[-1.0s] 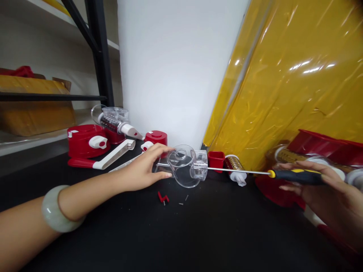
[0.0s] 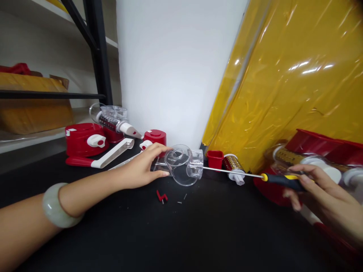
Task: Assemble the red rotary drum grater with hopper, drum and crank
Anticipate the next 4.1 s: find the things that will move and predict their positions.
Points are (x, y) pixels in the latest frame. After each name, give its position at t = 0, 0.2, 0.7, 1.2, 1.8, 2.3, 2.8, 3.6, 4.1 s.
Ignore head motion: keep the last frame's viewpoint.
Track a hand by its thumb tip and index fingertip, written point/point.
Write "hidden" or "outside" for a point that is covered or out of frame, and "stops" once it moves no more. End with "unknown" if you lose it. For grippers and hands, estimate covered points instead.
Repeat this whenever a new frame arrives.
clear plastic grater hopper housing: (180, 164) (179, 164) (179, 164) (179, 163) (180, 163) (180, 162) (179, 161) (181, 158) (181, 157)
left hand: (170, 174)/(174, 152) (170, 174)/(175, 151) (170, 174)/(175, 150) (171, 173)/(176, 151) (170, 174)/(178, 150) (169, 174)/(177, 150) (169, 172)/(176, 150) (169, 168)/(175, 146) (168, 166)/(174, 144)
right hand: (296, 174)/(288, 170) (297, 175)/(293, 168) (292, 182)/(296, 169) unknown

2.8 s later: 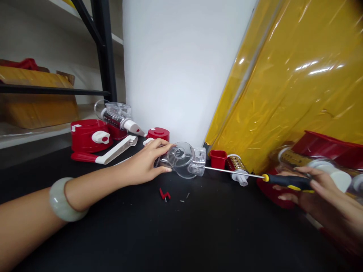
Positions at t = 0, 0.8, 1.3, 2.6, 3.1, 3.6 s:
left hand: (173, 170)/(180, 148) (173, 167)/(179, 144) (172, 164)/(178, 142) stops

